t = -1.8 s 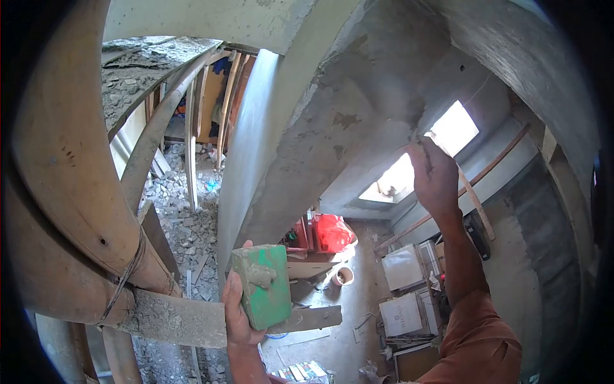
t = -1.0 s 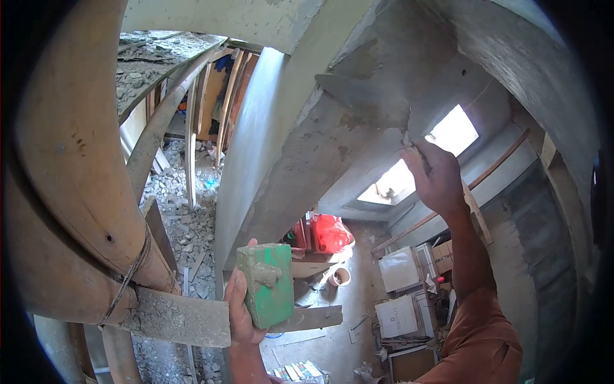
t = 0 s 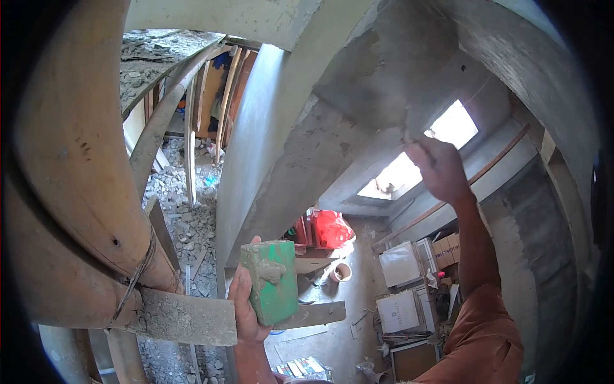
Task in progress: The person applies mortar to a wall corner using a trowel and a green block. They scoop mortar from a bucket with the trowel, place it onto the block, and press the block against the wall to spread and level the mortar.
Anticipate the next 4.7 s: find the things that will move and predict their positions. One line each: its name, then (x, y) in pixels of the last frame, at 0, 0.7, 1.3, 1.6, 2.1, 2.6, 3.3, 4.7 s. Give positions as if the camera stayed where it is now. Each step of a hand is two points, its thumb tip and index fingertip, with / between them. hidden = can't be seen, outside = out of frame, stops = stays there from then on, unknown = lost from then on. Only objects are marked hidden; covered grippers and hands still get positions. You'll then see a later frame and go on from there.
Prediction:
pointed metal trowel: (376, 111) (396, 68) (401, 77) (374, 98) (370, 103) (381, 89) (364, 133) (401, 63)
right hand: (408, 150)/(410, 139) (434, 109)/(421, 114) (441, 119)/(425, 128) (416, 132)/(408, 147) (409, 134)/(403, 145) (418, 121)/(408, 130) (407, 155)/(404, 166) (437, 107)/(426, 119)

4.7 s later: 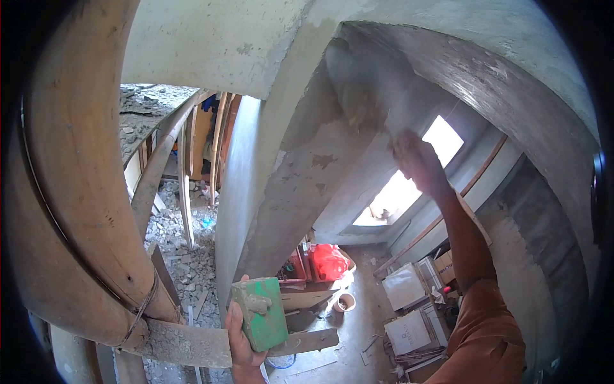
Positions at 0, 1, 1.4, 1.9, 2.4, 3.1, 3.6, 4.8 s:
pointed metal trowel: (363, 100) (367, 92) (355, 111) (347, 118) (370, 78) (377, 85) (379, 79) (369, 72)
right hand: (401, 136)/(392, 149) (404, 126)/(394, 142) (395, 145)/(389, 153) (386, 146)/(380, 160) (410, 111)/(397, 122) (414, 122)/(403, 137) (412, 114)/(410, 133) (408, 101)/(398, 113)

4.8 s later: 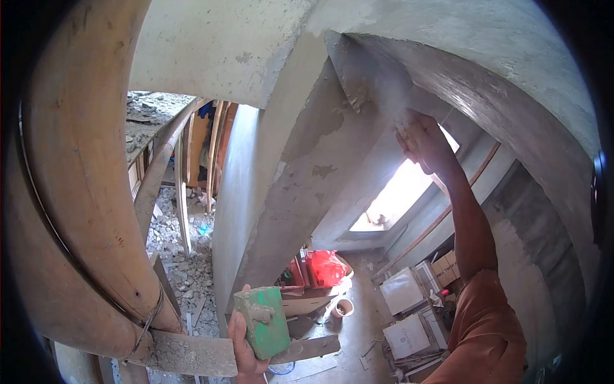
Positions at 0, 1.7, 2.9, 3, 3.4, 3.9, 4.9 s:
pointed metal trowel: (368, 83) (341, 127) (313, 183) (315, 199) (318, 152) (320, 194) (316, 200)
right hand: (406, 111)/(396, 122) (377, 160)/(377, 167) (345, 211)/(344, 211) (344, 224)/(344, 223) (353, 193)/(347, 199) (347, 226)/(347, 224) (349, 228)/(349, 227)

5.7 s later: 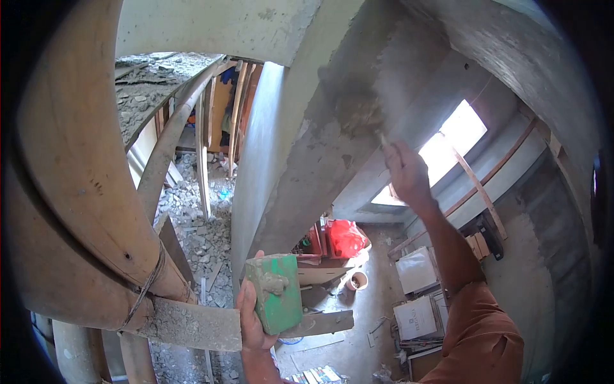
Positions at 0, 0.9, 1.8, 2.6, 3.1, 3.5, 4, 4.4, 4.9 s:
pointed metal trowel: (357, 108) (346, 149) (414, 68) (421, 150) (337, 258) (344, 254) (381, 225) (376, 272) (315, 327)
green plastering block: (274, 293) (276, 293) (275, 292) (276, 282) (276, 283) (292, 292) (267, 276) (287, 323) (180, 381)
left hand: (247, 282)/(259, 257) (248, 282)/(260, 257) (248, 282)/(260, 257) (242, 275)/(262, 261) (245, 272)/(268, 258) (256, 275)/(272, 251) (233, 271)/(256, 257) (248, 310)/(266, 294) (158, 381)/(153, 350)
right hand: (389, 149)/(388, 148) (378, 183)/(378, 175) (433, 117)/(421, 124) (432, 200)/(419, 201) (384, 284)/(381, 273) (379, 277)/(381, 263) (394, 262)/(399, 251) (379, 302)/(374, 308) (320, 341)/(322, 344)

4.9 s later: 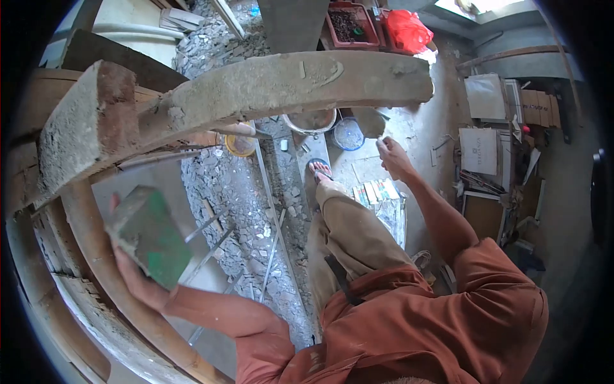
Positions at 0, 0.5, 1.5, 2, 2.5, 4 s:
pointed metal trowel: (370, 123) (319, 108) (306, 115) (305, 118) (308, 110) (333, 99)
green plastering block: (150, 236) (128, 242) hidden hidden hidden (116, 223)
left hand: (112, 250)/(114, 203) (118, 266)/(93, 255) (128, 253)/(81, 223) (150, 260)/(108, 235) (153, 252)/(116, 223) (103, 267)/(67, 250)
right hand: (376, 142)/(380, 148) (338, 112)/(335, 104) (320, 119)/(315, 115) (325, 130)/(323, 123) (326, 113)/(323, 109) (334, 120)/(340, 114)

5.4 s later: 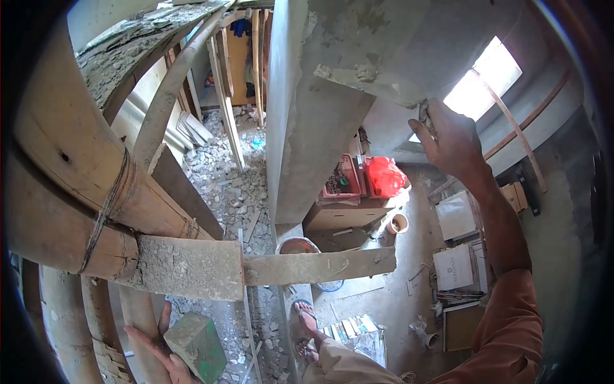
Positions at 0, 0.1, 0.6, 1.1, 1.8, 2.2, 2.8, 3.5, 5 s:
pointed metal trowel: (384, 87) (384, 79) (388, 60) (373, 75) (398, 28) (369, 49) (352, 77) (359, 68) (337, 110)
right hand: (416, 123)/(428, 113) (417, 117)/(429, 105) (429, 96)/(441, 85) (412, 110)/(425, 99) (429, 72)/(434, 80) (404, 83)/(415, 94) (391, 105)/(401, 111) (390, 103)/(398, 113) (368, 132)/(378, 133)

